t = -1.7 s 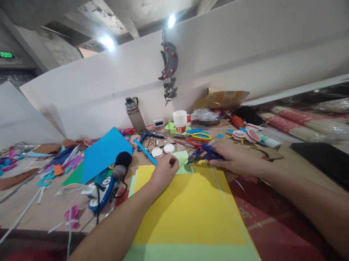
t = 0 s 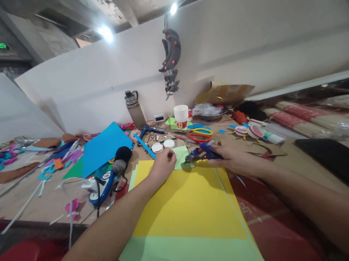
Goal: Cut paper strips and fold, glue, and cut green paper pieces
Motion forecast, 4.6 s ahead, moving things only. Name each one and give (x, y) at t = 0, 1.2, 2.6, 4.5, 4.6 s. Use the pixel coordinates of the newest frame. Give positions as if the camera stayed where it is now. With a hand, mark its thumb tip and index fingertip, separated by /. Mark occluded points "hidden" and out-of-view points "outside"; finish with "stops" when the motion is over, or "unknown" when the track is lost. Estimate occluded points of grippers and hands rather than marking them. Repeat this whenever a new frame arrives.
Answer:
blue hot glue gun: (204, 152) (205, 147) (201, 158) (216, 138) (220, 133)
left hand: (174, 155)/(174, 158) (175, 155)/(175, 158) (173, 155)/(172, 157) (181, 161)/(185, 157) (183, 163)/(188, 159)
right hand: (205, 161)/(201, 156) (203, 154)/(200, 151) (203, 166)/(195, 160) (215, 146)/(212, 144) (215, 143)/(213, 141)

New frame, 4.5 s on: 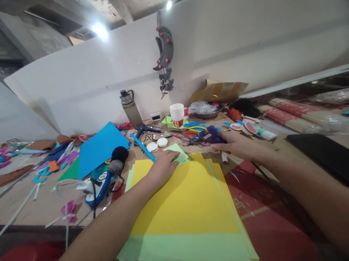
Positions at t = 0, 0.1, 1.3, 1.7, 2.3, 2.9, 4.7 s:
blue hot glue gun: (210, 136) (214, 131) hidden (220, 127) (219, 128) (219, 130) (206, 145)
small folded light green paper: (178, 154) (179, 153) (181, 158) (175, 149) (184, 164) (185, 165) (179, 165)
left hand: (178, 160)/(181, 155) (180, 161)/(184, 158) (179, 159)/(172, 144) (172, 149)/(173, 150) (183, 180)/(182, 173) (184, 177)/(185, 168) (178, 162)/(177, 166)

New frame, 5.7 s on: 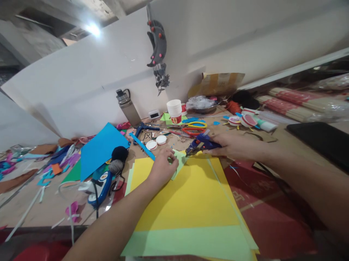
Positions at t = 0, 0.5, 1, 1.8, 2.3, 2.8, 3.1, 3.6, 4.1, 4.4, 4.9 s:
blue hot glue gun: (202, 141) (200, 144) (199, 146) (195, 155) (197, 151) (199, 148) (200, 146) (199, 147) (213, 123) (214, 124) (225, 114)
left hand: (176, 160)/(175, 163) (176, 160)/(175, 163) (176, 159)/(175, 163) (175, 159)/(175, 162) (175, 159)/(175, 163) (175, 159)/(175, 163) (175, 159)/(174, 163) (175, 157)/(174, 162) (182, 165)/(183, 163) (184, 166)/(189, 165) (183, 165)/(190, 161)

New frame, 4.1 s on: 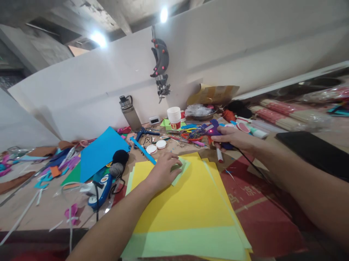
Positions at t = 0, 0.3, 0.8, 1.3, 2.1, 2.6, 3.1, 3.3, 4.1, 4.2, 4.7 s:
blue hot glue gun: (210, 130) (211, 130) (221, 121) (243, 128) (243, 147) stops
small folded light green paper: (179, 170) (181, 169) (180, 171) (181, 167) (177, 169) (176, 169) (176, 168) (173, 162) (170, 173) (171, 175) (174, 176)
left hand: (181, 169)/(182, 167) (183, 169)/(188, 169) (182, 169)/(189, 165) (181, 171)/(184, 167) (172, 161)/(177, 161) (170, 165)/(175, 166) (166, 163)/(172, 163) (163, 159)/(169, 158) (167, 156)/(168, 158) (163, 152)/(165, 153) (138, 137)/(140, 139)
right hand: (209, 138)/(211, 136) (208, 137)/(212, 137) (212, 127)/(216, 126) (233, 133)/(237, 137) (190, 165)/(186, 164) (182, 191)/(173, 175) (171, 197)/(164, 184) (165, 189)/(159, 176) (162, 188)/(159, 183) (164, 183)/(161, 181) (164, 148)/(163, 151)

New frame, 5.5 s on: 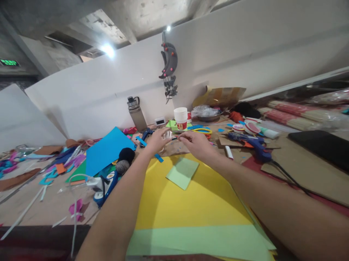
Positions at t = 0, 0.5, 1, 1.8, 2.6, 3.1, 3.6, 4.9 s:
white paper cup bottom: hidden hidden hidden (186, 164) (186, 164) (187, 154) (186, 163) (185, 162)
left hand: (172, 140)/(172, 130) (172, 140)/(168, 135) unknown
right hand: (180, 138)/(178, 142) (182, 138)/(179, 142) (180, 140)/(178, 145) (186, 136)/(182, 139) (186, 176)/(178, 160) (187, 160)/(183, 149) (186, 173)/(182, 161) (185, 171)/(182, 158)

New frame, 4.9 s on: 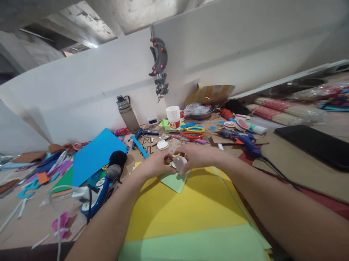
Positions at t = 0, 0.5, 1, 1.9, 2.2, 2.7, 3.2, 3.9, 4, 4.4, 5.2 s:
small folded light green paper: (175, 179) (177, 178) (174, 178) (172, 179) (170, 181) (172, 179) (170, 178) (168, 181) stops
white paper cup bottom: (179, 162) (178, 163) (177, 164) (177, 166) (173, 168) (173, 169) (175, 160) (173, 168) stops
left hand: (177, 172)/(175, 162) (176, 173)/(170, 160) (174, 171)/(174, 157) (168, 172)/(173, 159) (166, 171)/(174, 161) (166, 169)/(173, 160) (167, 164)/(170, 159) stops
right hand: (179, 173)/(176, 159) (186, 158)/(187, 162) unknown

